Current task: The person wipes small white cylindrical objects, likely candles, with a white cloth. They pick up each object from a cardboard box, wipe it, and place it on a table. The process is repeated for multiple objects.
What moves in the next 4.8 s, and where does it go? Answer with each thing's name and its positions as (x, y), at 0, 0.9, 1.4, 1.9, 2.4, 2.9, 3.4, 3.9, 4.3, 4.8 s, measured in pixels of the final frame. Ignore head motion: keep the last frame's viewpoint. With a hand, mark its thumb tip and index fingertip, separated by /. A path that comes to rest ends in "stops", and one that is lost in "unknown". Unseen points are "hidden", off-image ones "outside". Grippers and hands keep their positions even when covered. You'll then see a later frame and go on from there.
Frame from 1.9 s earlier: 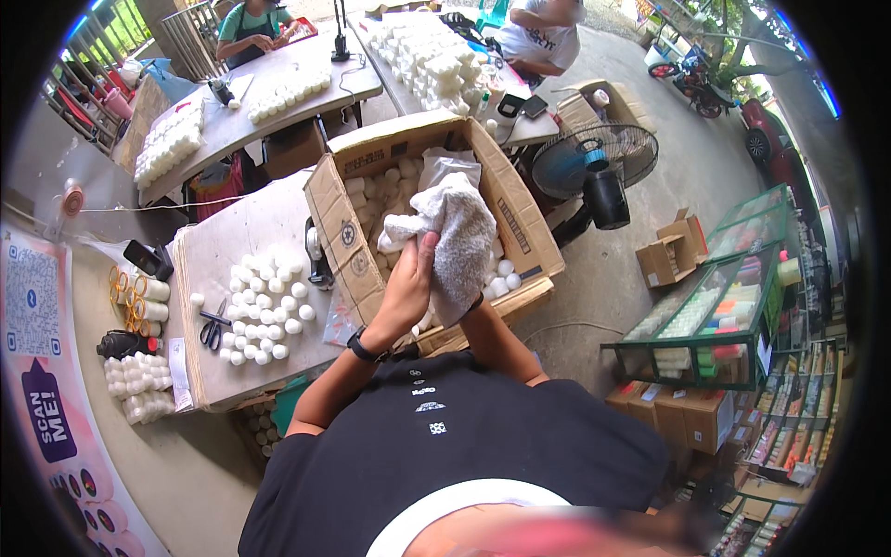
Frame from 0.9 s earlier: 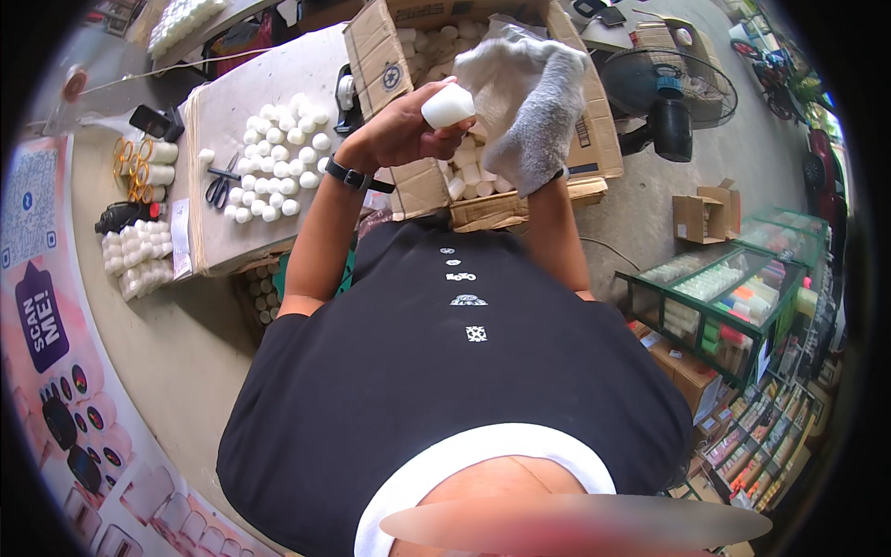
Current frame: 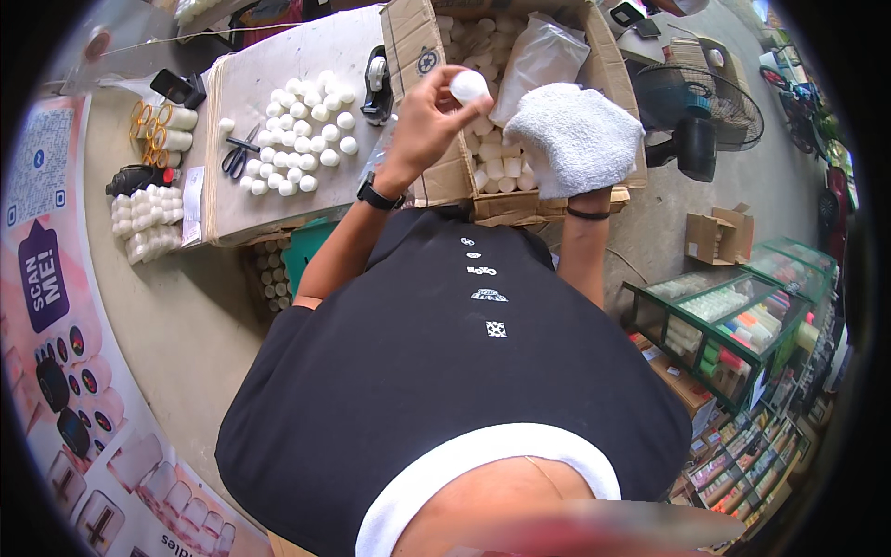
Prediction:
white terry cloth: (576, 136) (606, 131) (612, 123) (626, 167) (572, 163) (545, 141) (559, 117) (533, 113) (542, 87) (515, 122)
left hand: (486, 100)/(468, 77) (346, 161)/(333, 140) (520, 166)/(517, 159) (521, 175)/(533, 161) (565, 155)/(570, 78) (521, 105)/(540, 94) (547, 107)/(559, 88) (541, 103)/(540, 96) (539, 63)/(529, 63) (526, 92)/(515, 84)
right hand: (548, 133)/(546, 104) (576, 122)/(588, 97) (591, 98)/(605, 75) (635, 151)/(651, 136) (606, 133)/(586, 105) (580, 133)/(586, 111) (553, 104)/(558, 91) (526, 90)/(552, 93) (540, 61)/(547, 65) (513, 80)/(510, 86)

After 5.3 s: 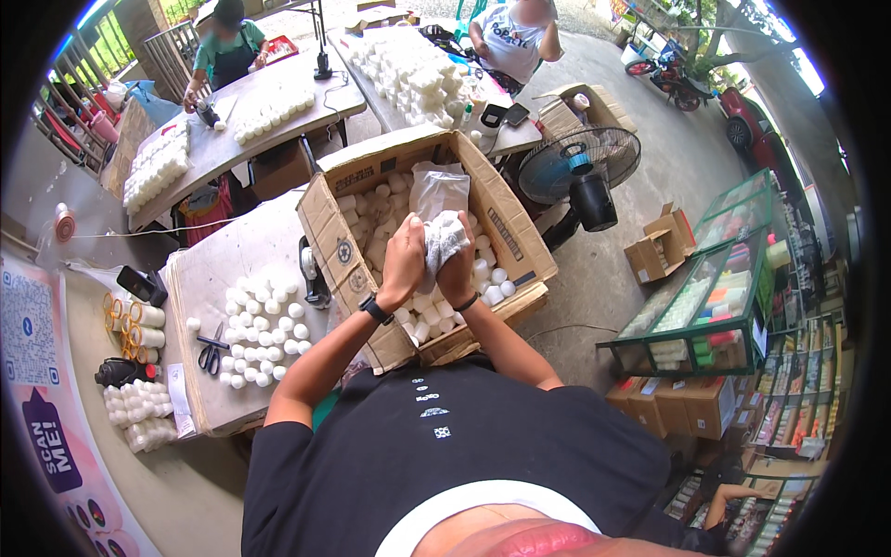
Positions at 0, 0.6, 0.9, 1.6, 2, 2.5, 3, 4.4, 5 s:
white terry cloth: (444, 242) (441, 249) (444, 257) (454, 259) (433, 268) (464, 262) (451, 257) (435, 256) (441, 253)
small white candle: hidden hidden (441, 242) (428, 232) (418, 236) (449, 244) (437, 254) (282, 312) (284, 380)
left hand: (414, 218)/(421, 227) (421, 217)/(431, 237) (417, 231)/(430, 242) (420, 239)/(425, 214) (416, 249)/(418, 223) (442, 270)/(433, 235) (435, 273)/(425, 244) (293, 317)/(272, 309) (302, 370)/(258, 384)
right hand: (444, 228)/(433, 226) (429, 244)/(430, 227) (448, 244)/(443, 221) (449, 241)/(443, 222) (435, 243)/(428, 220) (466, 234)/(440, 231) (447, 230)/(430, 227) (439, 229)/(444, 224) (452, 223)/(452, 230)

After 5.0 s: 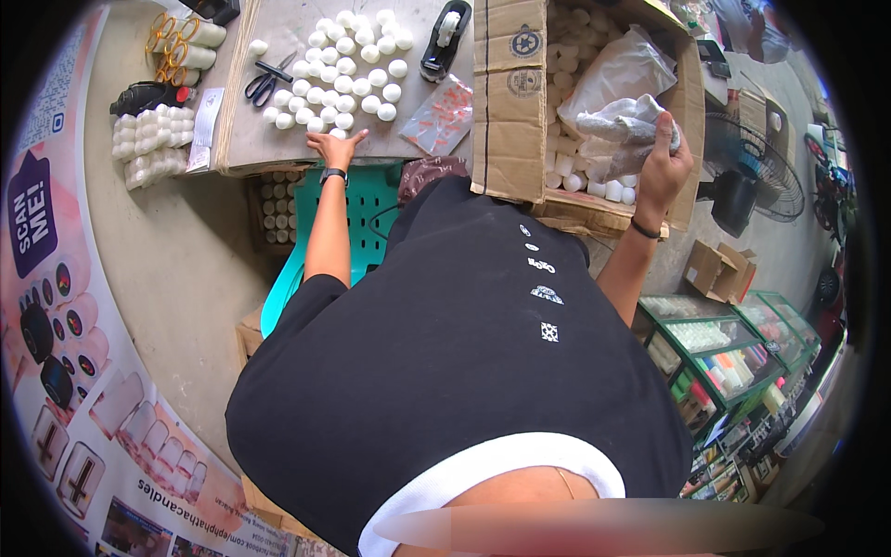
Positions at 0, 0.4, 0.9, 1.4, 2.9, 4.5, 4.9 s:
white terry cloth: (626, 125) (624, 120) (618, 134) (616, 95) (574, 89) (608, 106) (630, 136)
small white candle: hidden hidden hidden hidden (622, 142) hidden (629, 114)
left hand: (364, 133)/(305, 130) (364, 103)/(303, 115) (362, 94)/(306, 122) (609, 101)/(627, 58) (581, 93)/(588, 83) (616, 102)/(624, 112) (637, 112)/(639, 108)
right hand: (666, 114)/(651, 115) (660, 112)/(651, 107) (666, 123)/(667, 112) (659, 88)/(636, 79) (622, 157)/(637, 126) (634, 113)/(628, 112) (676, 153)/(674, 143)

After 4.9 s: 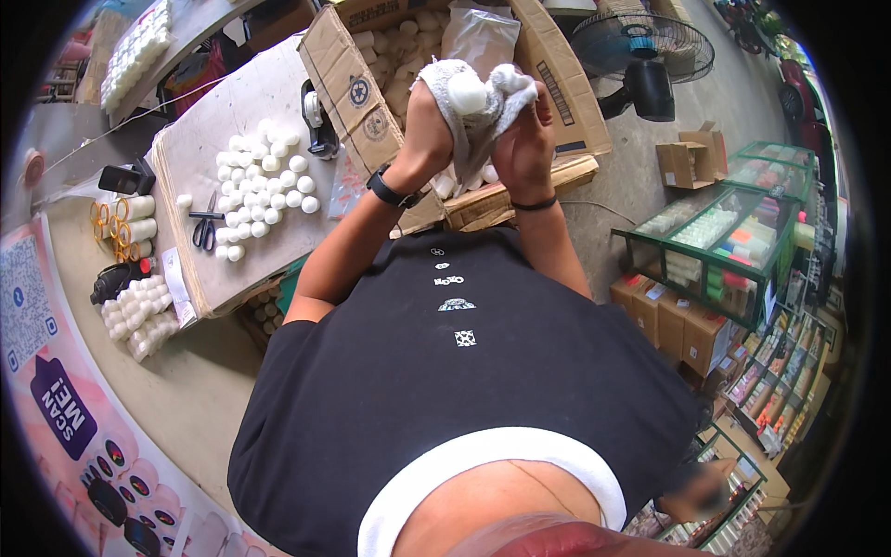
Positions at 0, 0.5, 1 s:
white terry cloth: (476, 111) (445, 80) (437, 82)
right hand: (523, 96)/(517, 88) (479, 73)/(486, 71) (468, 111)/(474, 106)

